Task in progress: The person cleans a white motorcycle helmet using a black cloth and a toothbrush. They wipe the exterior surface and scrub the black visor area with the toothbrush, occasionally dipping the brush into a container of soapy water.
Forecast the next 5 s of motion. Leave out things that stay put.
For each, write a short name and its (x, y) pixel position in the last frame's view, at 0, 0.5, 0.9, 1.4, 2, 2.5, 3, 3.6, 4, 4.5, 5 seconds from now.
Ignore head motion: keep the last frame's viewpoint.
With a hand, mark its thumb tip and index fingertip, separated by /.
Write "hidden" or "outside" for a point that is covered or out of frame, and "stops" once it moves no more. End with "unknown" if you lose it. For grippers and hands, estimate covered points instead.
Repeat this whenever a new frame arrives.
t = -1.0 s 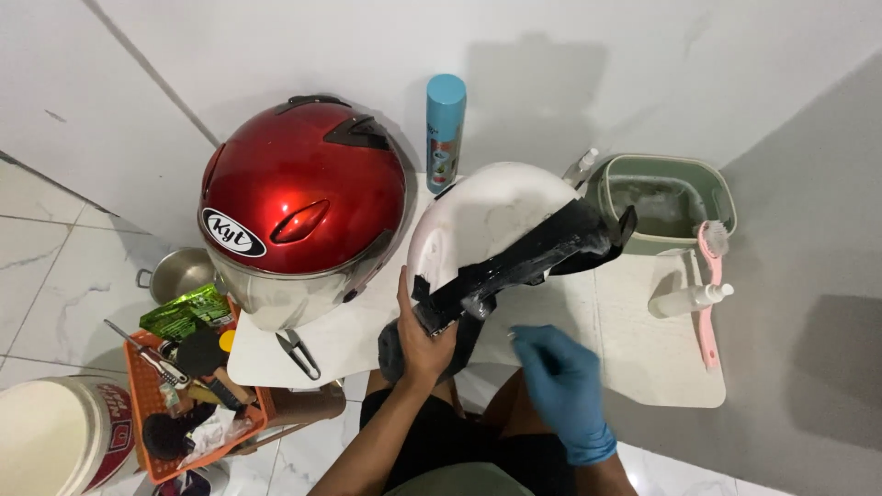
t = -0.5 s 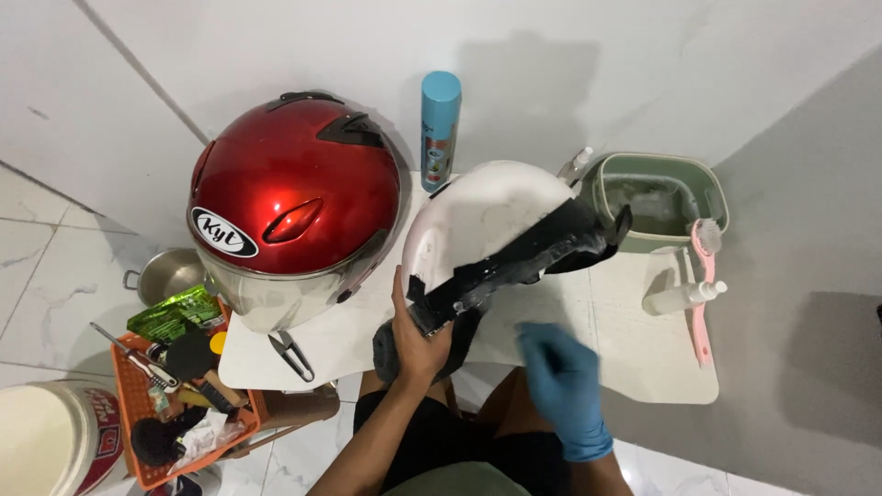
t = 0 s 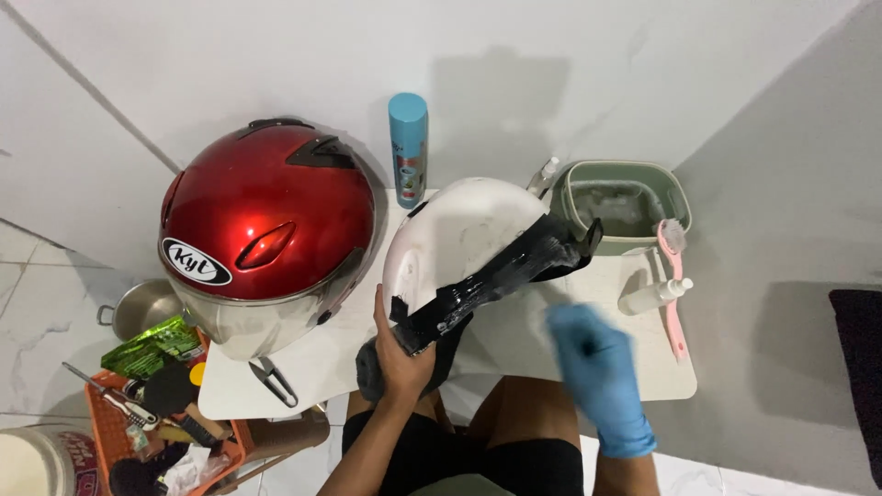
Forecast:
clear gray toothbrush: (543, 296) (543, 287) (540, 286) (487, 325) (477, 323) (516, 303) (577, 275) (556, 297) (587, 284) (586, 286) (577, 282)
right hand: (564, 318)/(559, 320) (550, 315)/(550, 323) (540, 323)/(535, 322) (509, 342)/(503, 339) (491, 347)/(491, 342) (525, 331)/(525, 328) (581, 309)/(575, 312) (572, 317)/(568, 321) (588, 314)/(583, 317) (585, 315)/(581, 315) (581, 302)/(580, 310)

